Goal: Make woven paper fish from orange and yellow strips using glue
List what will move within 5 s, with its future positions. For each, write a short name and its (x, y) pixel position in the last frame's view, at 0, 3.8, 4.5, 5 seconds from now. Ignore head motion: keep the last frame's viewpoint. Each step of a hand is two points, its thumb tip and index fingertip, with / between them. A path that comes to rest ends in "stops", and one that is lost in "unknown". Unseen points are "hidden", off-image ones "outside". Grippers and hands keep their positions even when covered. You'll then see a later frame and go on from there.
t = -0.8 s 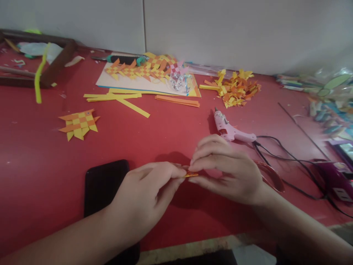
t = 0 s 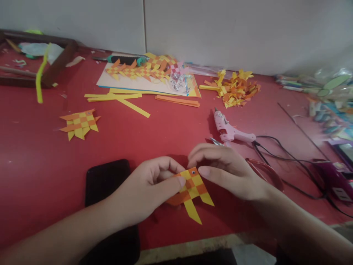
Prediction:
woven orange and yellow paper fish: (189, 190) (80, 127) stops
bunch of yellow paper strips: (114, 96) (144, 101) (172, 145) (172, 146)
left hand: (192, 177)/(185, 182) (141, 102)/(139, 99) (185, 152)/(171, 142) (175, 146)/(167, 141)
right hand: (196, 169)/(192, 173) (224, 133)/(215, 128) (177, 137)/(178, 145) (173, 142)/(172, 144)

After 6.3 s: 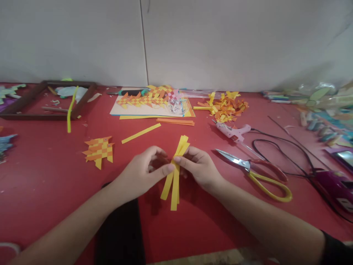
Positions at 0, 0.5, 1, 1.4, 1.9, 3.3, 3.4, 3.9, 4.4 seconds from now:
bunch of yellow paper strips: (176, 172) (169, 165) (173, 158) (158, 173) stops
short yellow paper strip: hidden (175, 169) (183, 170) (186, 158) (169, 161) (171, 156) stops
left hand: (172, 164)/(166, 158) (173, 165)/(167, 157) (167, 163)/(167, 157) (173, 166)/(170, 165) (166, 157)/(164, 152) (168, 156)/(163, 149) (167, 155)/(163, 149) (167, 156)/(162, 151) (167, 155)/(160, 150)
right hand: (174, 157)/(177, 161) (174, 156)/(176, 153) (183, 150)/(188, 153) (187, 149)/(193, 152) (178, 160)/(179, 158) (180, 155)/(182, 155) (180, 155)/(183, 153) (182, 152)/(184, 152) (181, 151)/(189, 149)

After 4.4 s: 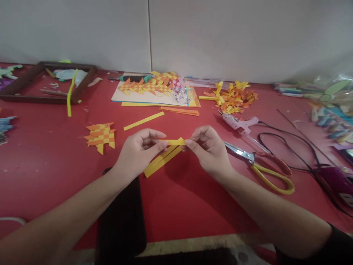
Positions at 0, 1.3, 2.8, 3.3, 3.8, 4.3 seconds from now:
short yellow paper strip: hidden (169, 149) (175, 148) (180, 147) (178, 144) (177, 142)
left hand: (170, 142)/(164, 138) (175, 153)/(172, 147) (167, 149)/(173, 142) (172, 145)/(169, 140) (171, 144)/(166, 137) (168, 140)/(164, 137)
right hand: (185, 139)/(193, 138) (182, 149)/(185, 150) (183, 149)/(185, 148) (182, 153)/(184, 141) (186, 143)/(189, 140) (186, 143)/(190, 138)

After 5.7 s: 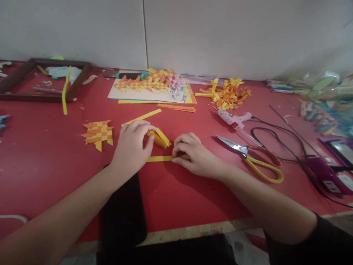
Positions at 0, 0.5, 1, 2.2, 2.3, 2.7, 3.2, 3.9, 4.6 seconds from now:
short yellow paper strip: (157, 139) (150, 135) stops
short yellow paper strip: (165, 158) (169, 157) (167, 158) (169, 163) (168, 153) (174, 140) (170, 145) (175, 138) (176, 133)
left hand: (151, 135)/(156, 131) (160, 156)/(163, 159) (167, 159)/(163, 157) (166, 136)/(158, 132) (166, 135)/(159, 134) (169, 142)/(165, 137) (171, 152)/(175, 141) (163, 137)/(163, 135) (162, 133)/(159, 133)
right hand: (174, 159)/(174, 159) (176, 156)/(175, 157) (175, 159)/(175, 160) (173, 171)/(166, 171) (173, 168)/(170, 168) (180, 143)/(181, 148) (175, 149)/(178, 151) (179, 142)/(183, 141) (183, 137)/(187, 137)

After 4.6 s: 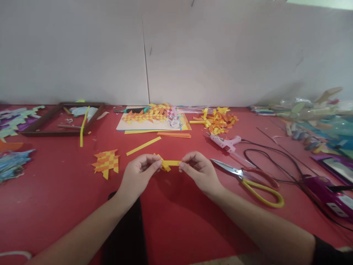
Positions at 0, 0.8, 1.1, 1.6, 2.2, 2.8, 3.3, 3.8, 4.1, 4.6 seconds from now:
short yellow paper strip: (172, 163) (172, 162) (170, 164) (169, 171) (176, 183) stops
long yellow paper strip: (199, 122) (199, 122) (199, 122) (199, 122) (205, 99) (186, 180) (166, 216) (163, 220) (175, 183) (204, 168)
left hand: (162, 160)/(159, 160) (162, 160)/(160, 160) (160, 160)/(159, 160) (161, 167)/(161, 169) (164, 167)/(162, 174) (164, 162)/(166, 174) (174, 182)/(166, 187) (172, 179)/(169, 184) (174, 182)/(172, 187) (170, 175)/(166, 181)
right hand: (180, 163)/(184, 163) (181, 160)/(183, 158) (178, 162)/(181, 161) (198, 130)/(198, 132) (206, 100)/(205, 99) (182, 140)/(183, 142) (175, 169)/(175, 168) (176, 172)/(180, 176) (193, 150)/(197, 156) (216, 134)/(216, 139)

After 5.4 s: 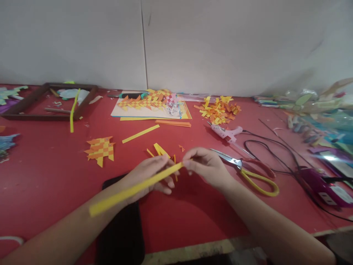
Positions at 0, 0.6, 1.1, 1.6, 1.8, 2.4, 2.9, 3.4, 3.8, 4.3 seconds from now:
long yellow paper strip: (141, 187) (165, 153) (181, 193) (182, 193) (182, 194) (184, 202) (183, 211) (202, 198) (203, 207) (193, 190)
left hand: (171, 153)/(173, 167) (151, 140)/(146, 146) (172, 161)/(168, 159) (170, 157)/(168, 155) (169, 157)/(168, 155) (167, 153)/(168, 156) (174, 161)/(166, 163) (176, 168)/(172, 172) (175, 170)/(172, 176) (164, 156)/(162, 162)
right hand: (184, 162)/(186, 162) (193, 149)/(193, 155) (181, 148)/(179, 148) (181, 148)/(179, 149) (181, 149)/(178, 148) (209, 103)/(208, 100) (175, 152)/(173, 152) (174, 166)/(176, 166) (173, 169)/(177, 169) (175, 169)/(178, 169)

